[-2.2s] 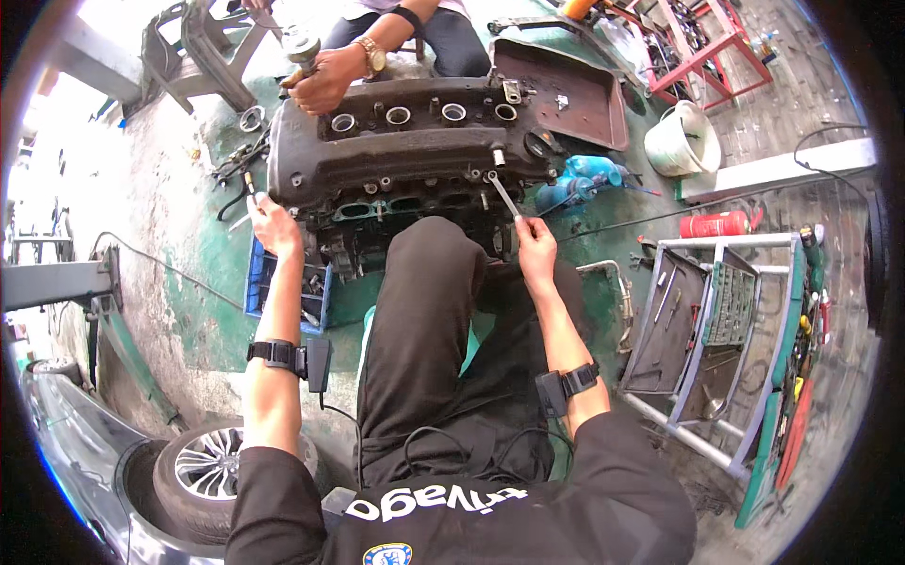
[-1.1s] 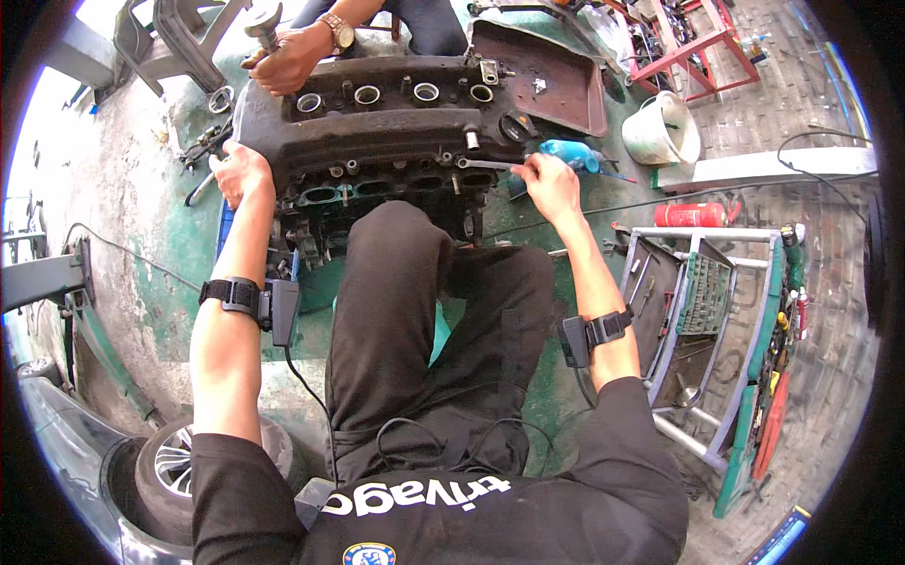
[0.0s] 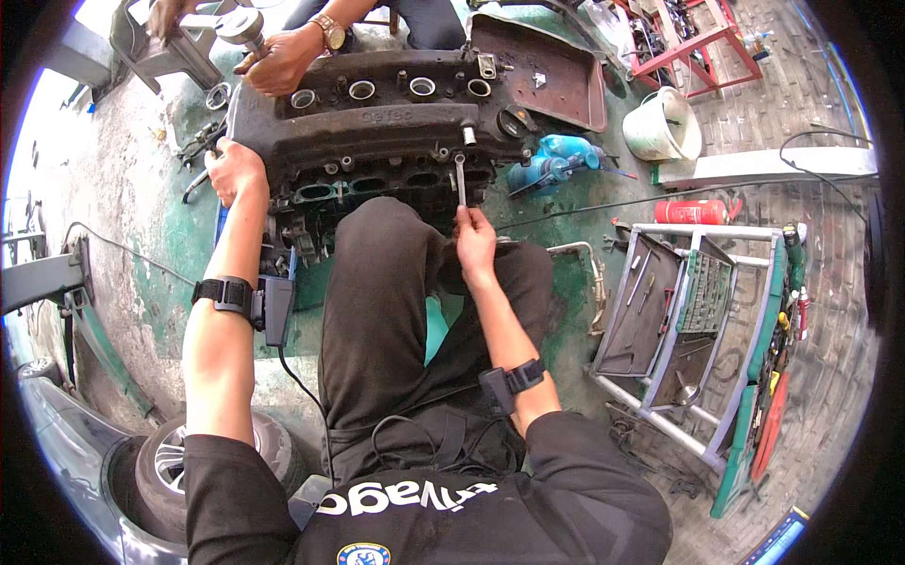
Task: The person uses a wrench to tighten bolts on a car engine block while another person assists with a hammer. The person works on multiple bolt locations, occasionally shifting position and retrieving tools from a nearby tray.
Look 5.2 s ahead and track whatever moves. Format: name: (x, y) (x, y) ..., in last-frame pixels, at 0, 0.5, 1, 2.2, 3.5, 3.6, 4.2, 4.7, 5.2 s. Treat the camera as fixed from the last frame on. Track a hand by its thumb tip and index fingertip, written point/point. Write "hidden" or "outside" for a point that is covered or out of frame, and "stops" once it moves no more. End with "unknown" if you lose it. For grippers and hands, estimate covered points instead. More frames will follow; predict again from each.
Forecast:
silver combination wrench: (461, 182) (487, 161) (462, 184) (462, 192) (474, 185) (468, 186) (456, 184) (486, 158) (483, 161)
right hand: (461, 206)/(455, 222) (513, 164)/(529, 168) (466, 208)/(459, 224) (473, 213)/(468, 225) (491, 207)/(492, 217) (483, 210)/(478, 221) (457, 209)/(447, 223) (512, 157)/(530, 159) (509, 171)/(524, 175)

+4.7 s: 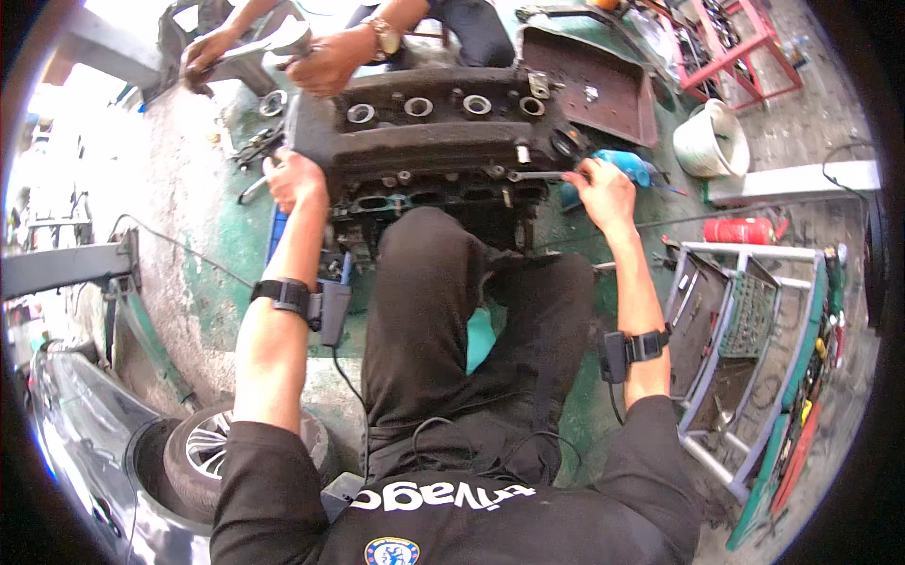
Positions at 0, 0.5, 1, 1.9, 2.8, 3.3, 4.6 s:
silver combination wrench: (539, 175) (536, 178) (517, 195) (534, 181) (511, 199) (531, 188) (529, 192)
right hand: (565, 175)/(581, 177) (561, 189)/(575, 193) (529, 218)/(525, 232) (558, 188)/(570, 194) (515, 224)/(508, 238) (550, 200)/(560, 212) (542, 206)/(551, 219)

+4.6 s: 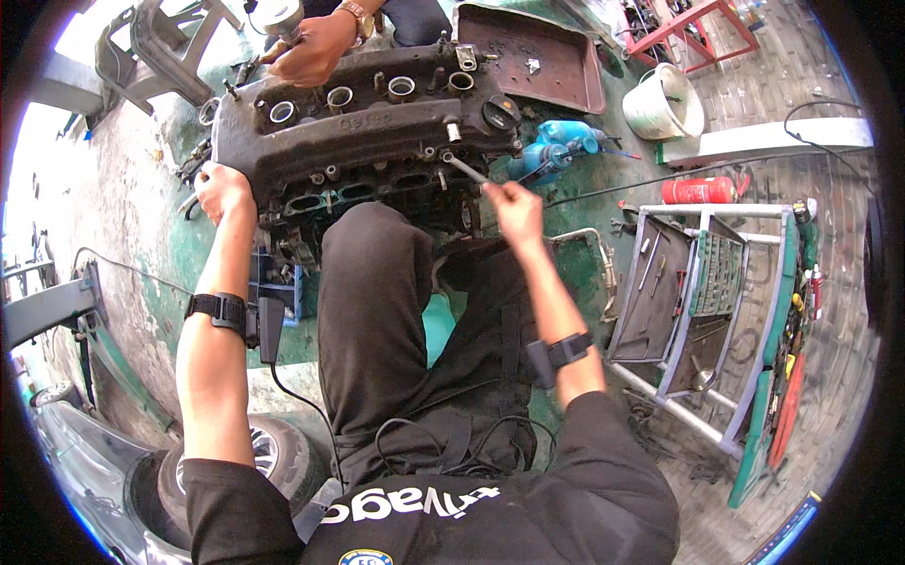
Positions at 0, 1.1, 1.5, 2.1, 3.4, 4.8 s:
silver combination wrench: (468, 171) (457, 182) (452, 179) (452, 183) (464, 178) (474, 170)
right hand: (483, 184)/(494, 197) (467, 208)/(459, 224) (453, 203)/(447, 220) (455, 207)/(445, 223) (482, 200)/(484, 213) (499, 184)/(511, 196)

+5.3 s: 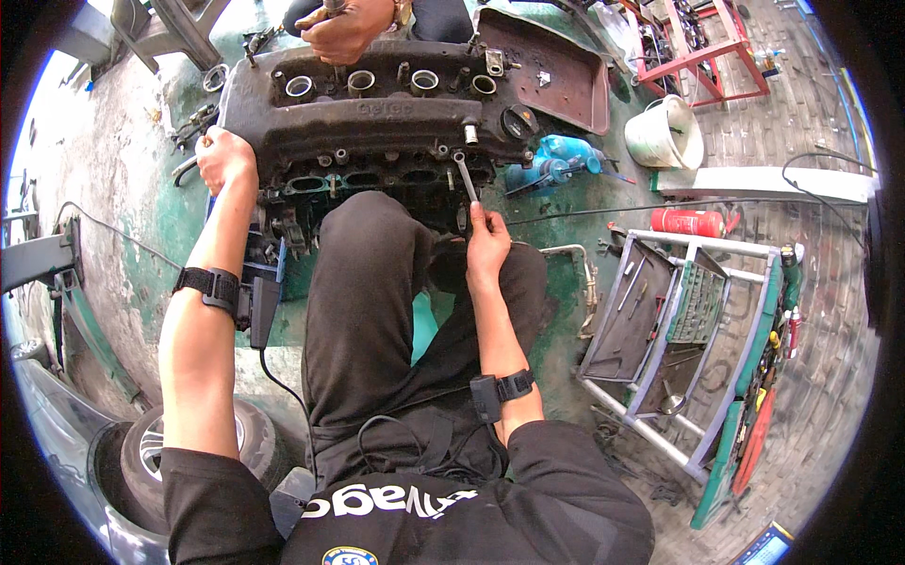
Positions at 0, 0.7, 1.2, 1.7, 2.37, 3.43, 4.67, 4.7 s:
silver combination wrench: (467, 179) (485, 159) (482, 168) (458, 186) (461, 182) (477, 182) (484, 152) (484, 151)
right hand: (477, 203)/(473, 216) (509, 163)/(527, 168) (509, 182)/(519, 192) (463, 213)/(454, 225) (462, 209)/(449, 223) (487, 207)/(481, 222) (510, 150)/(521, 149) (509, 150)/(519, 149)

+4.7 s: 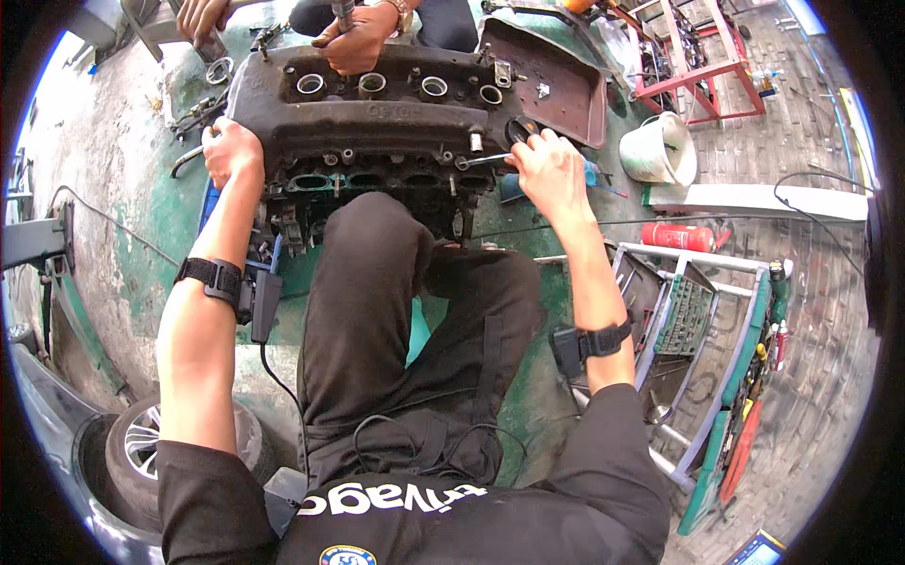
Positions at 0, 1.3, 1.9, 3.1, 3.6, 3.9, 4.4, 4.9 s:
silver combination wrench: (486, 160) (485, 156) (460, 195) (469, 181) (464, 186) (467, 188) (484, 172) (462, 192)
left hand: (217, 123)/(211, 128) (216, 123)/(211, 128) (215, 122)/(209, 129) (232, 124)/(223, 132) (256, 91)/(226, 90) (271, 91)/(237, 86) (256, 90)/(219, 84) (260, 93)/(223, 87)
right hand: (511, 160)/(521, 159) (508, 153)/(519, 151) (465, 216)/(459, 222) (489, 198)/(495, 207) (468, 208)/(464, 217) (470, 210)/(466, 218) (499, 194)/(501, 197) (464, 214)/(455, 223)

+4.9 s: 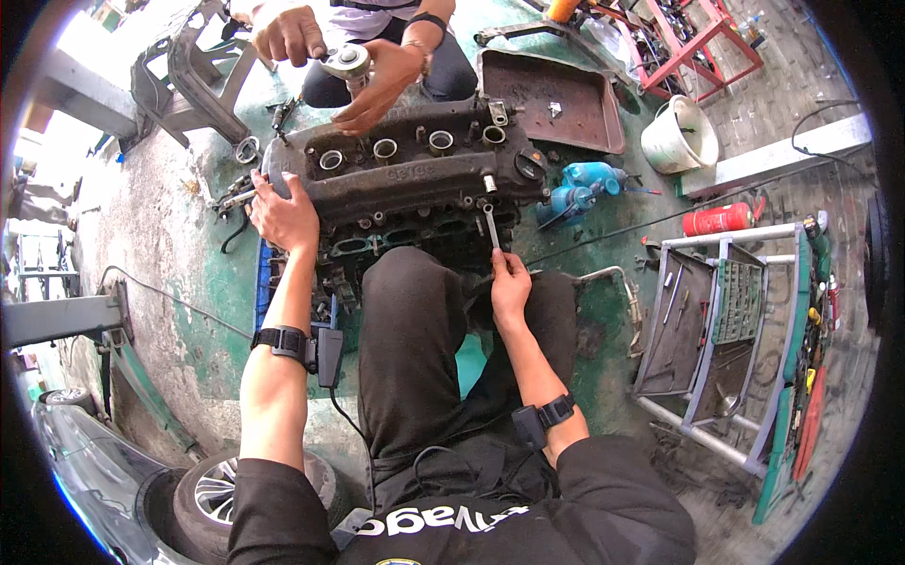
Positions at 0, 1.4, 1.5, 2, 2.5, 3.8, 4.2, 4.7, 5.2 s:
silver combination wrench: (492, 229) (496, 196) (496, 201) (490, 226) (494, 224) (499, 221) (485, 227) (488, 227) (506, 210)
right hand: (497, 249)/(492, 259) (516, 191)/(522, 186) (524, 202)/(532, 198) (495, 244)/(493, 251) (501, 241)/(504, 246) (513, 240)/(516, 246) (491, 247)/(489, 256) (489, 248)/(486, 256) (524, 213)/(535, 214)

